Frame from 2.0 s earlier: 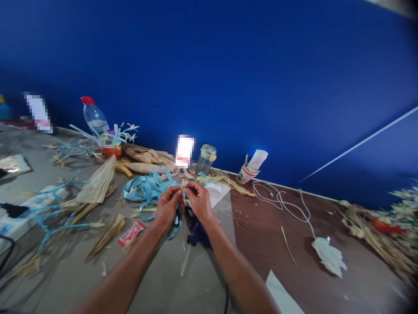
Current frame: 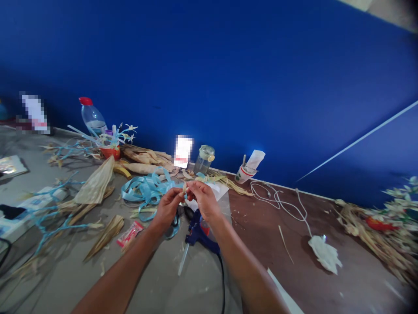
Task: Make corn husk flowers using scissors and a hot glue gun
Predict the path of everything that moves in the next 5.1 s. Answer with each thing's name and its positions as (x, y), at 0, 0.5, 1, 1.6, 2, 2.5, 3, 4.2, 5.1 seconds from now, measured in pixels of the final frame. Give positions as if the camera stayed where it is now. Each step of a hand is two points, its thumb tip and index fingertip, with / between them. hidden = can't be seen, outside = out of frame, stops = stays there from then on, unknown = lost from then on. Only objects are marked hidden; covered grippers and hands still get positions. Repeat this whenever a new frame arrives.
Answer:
right hand: (189, 182)/(186, 190) (192, 183)/(188, 192) (190, 184)/(188, 192) (190, 185)/(189, 194) (184, 192)/(183, 194) (187, 191)/(188, 194) (186, 196)/(187, 198) (197, 216)/(195, 210) (200, 238)/(201, 231)

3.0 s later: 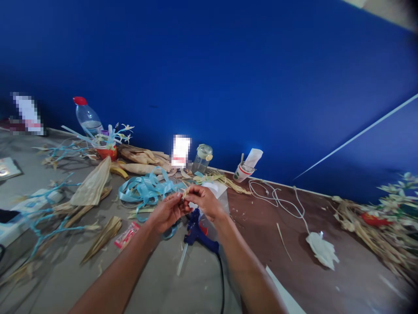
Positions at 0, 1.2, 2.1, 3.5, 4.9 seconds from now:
small corn husk flower: (184, 193) (177, 190) (175, 189) (184, 196) (183, 193)
left hand: (182, 194)/(184, 198) (180, 196)/(178, 197) (179, 194)/(176, 194) (183, 202)/(183, 201) (180, 198)/(178, 199)
right hand: (185, 196)/(185, 197) (196, 216)/(194, 209) (199, 238)/(200, 230) (186, 192)/(189, 199) (192, 194)/(190, 202)

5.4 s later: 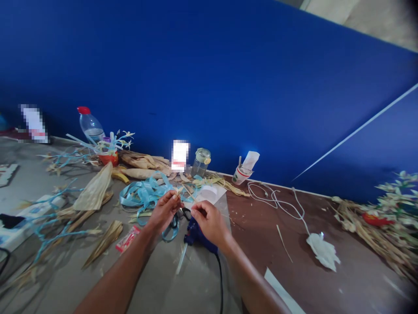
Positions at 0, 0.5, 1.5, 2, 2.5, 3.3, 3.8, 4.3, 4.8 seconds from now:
blue hot glue gun: (193, 232) (193, 230) (210, 204) (201, 200) (203, 200) (202, 199) (201, 200) (202, 199) (204, 199)
left hand: (178, 196)/(177, 197) (177, 193)/(178, 196) (174, 194)/(175, 196) stops
right hand: (194, 211)/(192, 213) (201, 242)/(203, 229) (204, 215)/(200, 212) (196, 206)/(192, 211) (196, 207)/(197, 215) (196, 206)/(197, 215) (194, 208)/(198, 217) (194, 206)/(197, 217) (198, 207)/(193, 211)

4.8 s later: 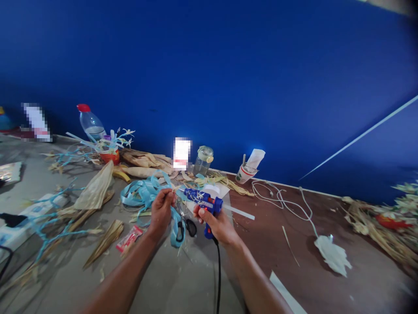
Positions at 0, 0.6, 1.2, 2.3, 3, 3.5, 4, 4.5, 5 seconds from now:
blue hot glue gun: (206, 201) (204, 201) (205, 201) (193, 226) stops
small corn husk flower: (174, 189) (176, 190) (170, 188) (177, 191) (180, 194) (180, 193) (185, 194) stops
left hand: (173, 193)/(174, 194) (174, 193)/(174, 195) (171, 190)/(171, 193) (176, 194)/(176, 196) (182, 197)/(180, 199) (178, 195)/(177, 197) (183, 199)/(183, 199) stops
right hand: (199, 209)/(194, 211) (196, 208)/(197, 217) (198, 207)/(199, 219) (190, 201)/(188, 198) (182, 196)/(181, 198) (193, 186)/(188, 187) (188, 189)/(189, 195) (188, 193)/(191, 196) (186, 193)/(190, 197)

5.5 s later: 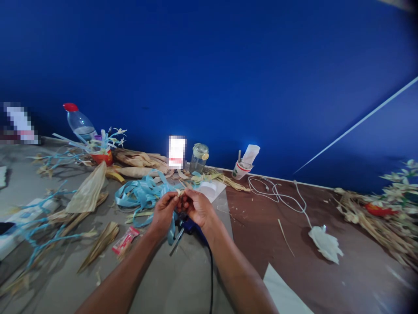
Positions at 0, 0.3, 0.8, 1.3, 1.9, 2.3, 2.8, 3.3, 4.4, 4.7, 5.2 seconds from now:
blue hot glue gun: (189, 225) (189, 225) (189, 225) (190, 222) (192, 219) (197, 217) (189, 208) (185, 210) (190, 218) (194, 224) (192, 229)
small corn husk flower: (180, 193) (178, 192) (177, 190) (169, 189) (169, 189) (170, 188) (171, 188) (171, 188) (170, 187) (171, 188) (176, 192)
left hand: (179, 197)/(178, 197) (177, 195)/(176, 193) (174, 193)/(171, 192) (172, 192)/(170, 192) (171, 192)/(170, 191) (172, 192)/(171, 192) (172, 192)/(172, 192) (174, 192)/(173, 192) (171, 191)/(170, 191) (171, 192)/(171, 192) (175, 194)/(174, 196)
right hand: (183, 187)/(186, 195) (182, 191)/(182, 192) (182, 195)/(181, 194) (202, 229)/(201, 219) (202, 232)/(199, 219) (196, 237)/(196, 224) (187, 219)/(186, 213) (186, 221)/(185, 215) (198, 227)/(198, 218) (200, 233)/(202, 223) (183, 202)/(183, 197)

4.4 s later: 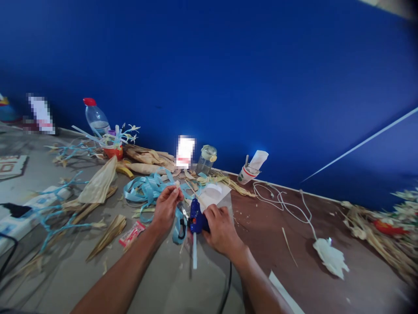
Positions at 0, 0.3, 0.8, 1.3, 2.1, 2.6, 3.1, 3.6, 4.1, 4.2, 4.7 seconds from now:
blue hot glue gun: (197, 218) (199, 224) (200, 229) stops
small corn husk flower: (178, 186) (179, 186) (184, 191) (184, 192) (189, 194) (189, 196) (188, 197) (189, 195) (189, 195) (189, 194) (188, 191)
left hand: (179, 189)/(178, 189) (180, 191)/(179, 191) (184, 193)/(182, 194) (185, 194)/(182, 197) (189, 199)/(188, 201) (188, 199)/(188, 206) (190, 201)/(189, 209) (193, 200)/(190, 209) (193, 201)/(190, 206) (193, 201)/(190, 207) (189, 197)/(188, 202)
right hand: (203, 227)/(203, 218) (204, 233)/(206, 224) (191, 201)/(191, 197) (187, 197)/(185, 195) (190, 196)/(192, 197) (191, 200)/(193, 199) (190, 200)/(192, 200) (192, 199)/(193, 198) (191, 198)/(193, 198) (191, 198)/(193, 198) (191, 196)/(191, 191)

